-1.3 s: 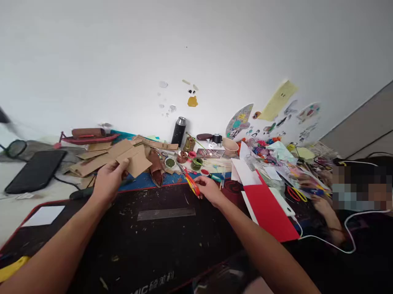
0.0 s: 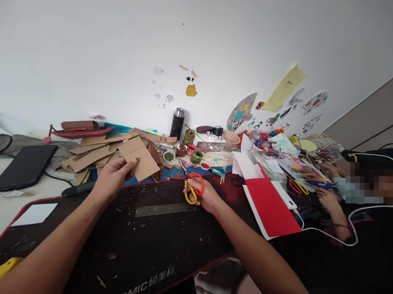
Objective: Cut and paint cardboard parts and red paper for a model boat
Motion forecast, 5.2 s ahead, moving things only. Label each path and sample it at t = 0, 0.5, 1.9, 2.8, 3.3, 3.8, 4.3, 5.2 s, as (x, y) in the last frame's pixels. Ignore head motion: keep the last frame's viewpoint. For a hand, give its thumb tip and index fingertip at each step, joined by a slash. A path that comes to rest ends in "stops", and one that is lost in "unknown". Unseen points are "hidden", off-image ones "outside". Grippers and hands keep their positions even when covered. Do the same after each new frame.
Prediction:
scissors with red and yellow handles: (192, 184) (196, 173) (160, 190) (154, 182) (151, 180) (150, 177) (146, 184) (146, 185)
creased brown cardboard piece: (139, 158) (139, 158) (135, 160) (123, 152) (125, 151) (109, 150) (94, 148) (102, 149)
left hand: (140, 160)/(136, 167) (142, 161)/(134, 170) (136, 159)/(140, 161) (124, 153)/(129, 155) (126, 151)/(126, 153) unknown
right hand: (186, 179)/(186, 186) (192, 169)/(191, 178) (144, 205)/(145, 218) (138, 178)/(134, 193) (138, 178)/(141, 174) (143, 173)/(135, 176) (139, 182)/(129, 183) (131, 185)/(132, 188)

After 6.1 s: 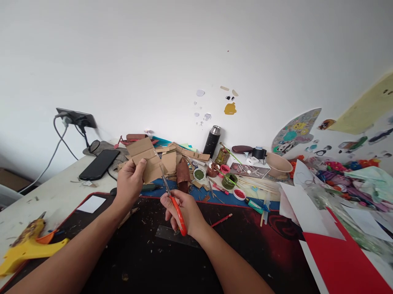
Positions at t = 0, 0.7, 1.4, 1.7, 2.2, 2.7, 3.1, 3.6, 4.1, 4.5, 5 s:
right hand: (158, 196)/(161, 202) (159, 196)/(161, 201) (159, 195)/(161, 200) (159, 195)/(161, 200) (160, 193)/(164, 200) (159, 194)/(165, 202) (161, 194)/(161, 200) (160, 197)/(159, 202) (163, 192)/(171, 209) (160, 195)/(171, 211) (161, 196)/(164, 203)

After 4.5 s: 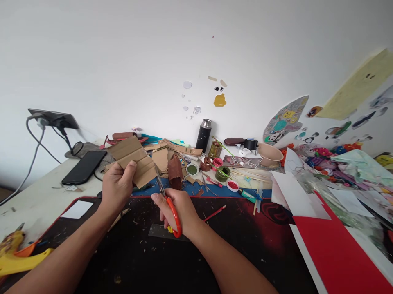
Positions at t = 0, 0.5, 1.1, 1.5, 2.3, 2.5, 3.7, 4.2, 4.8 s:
scissors with red and yellow handles: (168, 203) (169, 202) (171, 202) (170, 203) (167, 206) (167, 203) (172, 198) (153, 217) (152, 219)
creased brown cardboard piece: (133, 161) (137, 162) (139, 163) (139, 164) (138, 165) (140, 166) (154, 174) (122, 156) (126, 158)
right hand: (149, 195)/(162, 209) (150, 195)/(155, 201) (154, 190)/(165, 208) (152, 192)/(163, 207) (149, 195)/(160, 209) (151, 192)/(155, 206) (156, 188)/(162, 195) (140, 221)/(136, 211) (129, 222)/(138, 225)

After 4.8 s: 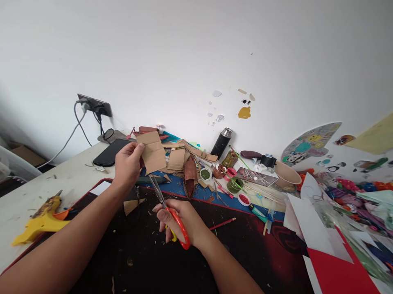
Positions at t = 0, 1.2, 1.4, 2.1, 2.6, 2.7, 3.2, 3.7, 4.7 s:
creased brown cardboard piece: (152, 152) (164, 162) (165, 162) (165, 162) (164, 163) stops
left hand: (146, 144)/(142, 151) (160, 153)/(153, 162) (161, 153)/(153, 163) stops
right hand: (153, 211)/(154, 216) (154, 206)/(157, 214) (153, 208)/(158, 214) (153, 207)/(165, 218) (152, 209)/(158, 216) (150, 213)/(156, 216) (144, 230)/(154, 214) (152, 209)/(168, 219) (150, 231)/(154, 213)

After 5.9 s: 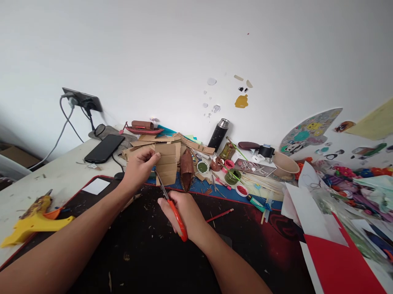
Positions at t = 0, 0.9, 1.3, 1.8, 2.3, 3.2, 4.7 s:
scissors with red and yellow handles: (171, 206) (184, 196) (212, 177) (178, 205) (157, 226) stops
creased brown cardboard piece: (166, 163) (158, 150) (173, 156) (150, 135) (147, 151) (200, 159) (197, 159)
left hand: (161, 154)/(154, 163) (153, 146)/(146, 153) (171, 152)/(160, 160) (149, 135)/(141, 140) (155, 149)/(156, 144) (188, 163)/(185, 167) (190, 169)/(185, 172)
right hand: (154, 201)/(169, 212) (172, 180)/(173, 191) (209, 159)/(203, 172) (159, 209)/(169, 207) (167, 192)/(167, 193) (198, 163)/(202, 178) (199, 162)/(197, 179)

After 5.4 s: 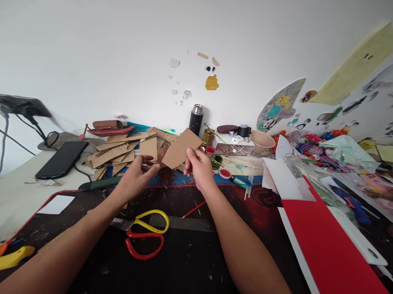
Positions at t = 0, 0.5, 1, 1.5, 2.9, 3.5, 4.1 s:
creased brown cardboard piece: (181, 149) (169, 160) (166, 162) (165, 164) (167, 162) (167, 160) (136, 142)
left hand: (161, 165)/(153, 159) (165, 176)/(159, 160) (164, 177)/(159, 161) (163, 178)/(161, 166) (165, 177)/(161, 170) (167, 176)/(162, 166) (143, 151)/(140, 154)
right hand: (186, 146)/(187, 160) (170, 159)/(177, 169) (171, 164)/(177, 173) (171, 165)/(177, 174) (172, 164)/(180, 172) (172, 164)/(179, 172) (156, 173)/(159, 177)

